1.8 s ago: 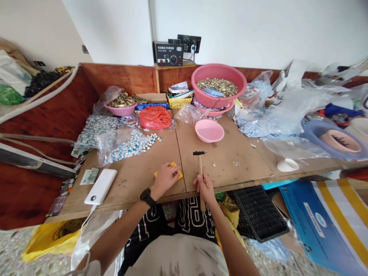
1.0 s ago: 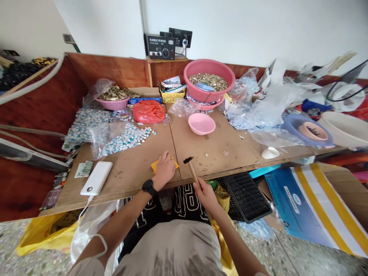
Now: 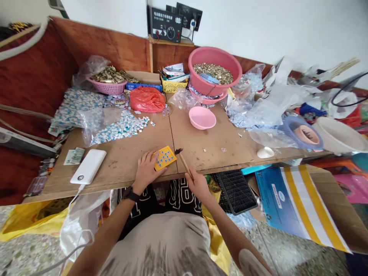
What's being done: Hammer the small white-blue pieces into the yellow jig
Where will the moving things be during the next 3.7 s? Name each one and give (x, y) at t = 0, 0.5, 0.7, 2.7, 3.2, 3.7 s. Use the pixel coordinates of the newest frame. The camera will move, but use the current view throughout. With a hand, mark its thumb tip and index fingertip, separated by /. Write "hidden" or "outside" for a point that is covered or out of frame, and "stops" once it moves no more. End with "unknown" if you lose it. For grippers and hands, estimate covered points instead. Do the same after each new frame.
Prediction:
small wooden-handled hammer: (185, 164) (181, 144) (185, 149) (189, 152) stops
left hand: (165, 167)/(159, 153) (163, 167)/(161, 155) (163, 166)/(162, 156) outside unknown
right hand: (186, 173)/(186, 172) (183, 149)/(183, 144) (183, 155)/(183, 146) outside outside outside

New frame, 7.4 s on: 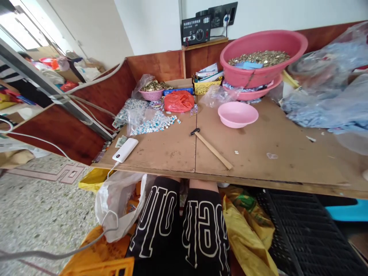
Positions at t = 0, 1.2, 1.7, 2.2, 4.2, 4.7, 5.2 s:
yellow jig plate with empty slots: hidden (157, 227) (163, 226) (172, 178) (167, 180) (151, 164) (157, 167)
plain yellow jig backing plate: hidden hidden hidden (220, 223) (166, 163) (170, 168) (163, 167)

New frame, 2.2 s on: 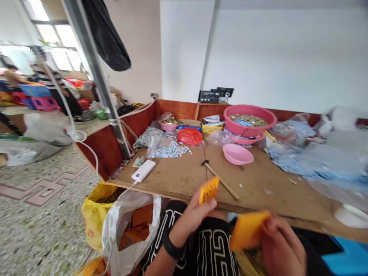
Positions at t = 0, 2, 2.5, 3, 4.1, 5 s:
yellow jig plate with empty slots: (209, 191) (191, 199) (193, 179) (202, 179) (207, 184) (206, 174)
plain yellow jig backing plate: (249, 230) (197, 182) (212, 181) (207, 180) (213, 187) (205, 187)
left hand: (214, 205)/(214, 187) (181, 169)/(195, 172) (191, 187)/(194, 165) (201, 196)/(200, 166) (206, 194)/(211, 175) (198, 181)/(197, 180)
right hand: (258, 221)/(268, 229) (197, 187)/(206, 164) (204, 202)/(213, 165) (206, 199)/(209, 164) (208, 191)/(210, 172) (220, 178)/(215, 188)

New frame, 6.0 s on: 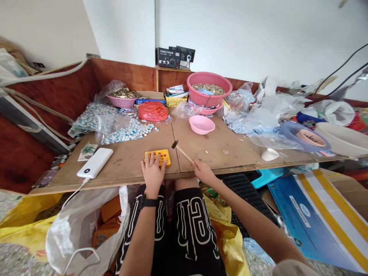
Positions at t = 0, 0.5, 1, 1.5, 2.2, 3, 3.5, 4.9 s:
small wooden-handled hammer: (186, 156) (182, 161) (180, 159) (185, 171) (183, 165) (173, 174) (179, 175) (185, 154)
left hand: (164, 161)/(159, 155) (164, 162)/(160, 155) (160, 163)/(160, 156) (160, 162)/(156, 158) (155, 158)/(149, 165) (154, 158)/(146, 155) (156, 159)/(148, 163) (164, 164)/(143, 153)
right hand: (192, 162)/(191, 166) (191, 168)/(190, 172) (188, 165)/(187, 169) (195, 177)/(194, 182) (193, 175)/(191, 179) (186, 181)/(185, 183) (190, 184)/(187, 186) (192, 161)/(193, 162)

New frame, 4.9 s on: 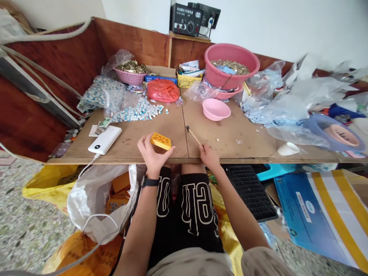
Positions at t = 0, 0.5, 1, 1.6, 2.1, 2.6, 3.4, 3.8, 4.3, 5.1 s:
small wooden-handled hammer: (196, 139) (196, 140) (196, 140) (194, 143) (201, 141) (202, 142) (193, 152) (203, 140) stops
yellow jig plate with empty slots: (161, 140) (162, 144) (166, 140) (169, 136) hidden hidden (173, 136) (164, 139) (171, 139) (171, 139)
left hand: (173, 147)/(152, 133) (143, 142)/(151, 138) unknown
right hand: (201, 147)/(201, 149) (200, 147)/(201, 148) (201, 147)/(201, 148) (197, 155)/(196, 156) (203, 144)/(200, 151) (204, 145)/(201, 152) (199, 159)/(199, 163) (205, 142)/(203, 148) stops

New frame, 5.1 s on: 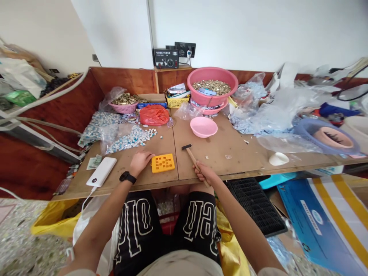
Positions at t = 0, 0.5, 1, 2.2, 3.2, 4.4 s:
small wooden-handled hammer: (194, 162) (195, 161) (195, 161) (169, 163) (180, 159) (179, 160)
small white-blue piece: (154, 155) (154, 155) (156, 158) (154, 163) (154, 163) hidden
left hand: (155, 154)/(153, 158) (152, 157)/(153, 157) (155, 160)/(157, 161) (155, 172)/(150, 161) (144, 145)/(146, 145) (158, 162)/(159, 165)
right hand: (196, 161)/(194, 167) (196, 161)/(194, 167) (196, 161)/(195, 167) (176, 171)/(177, 173) (179, 161)/(181, 168) (178, 165)/(181, 172)

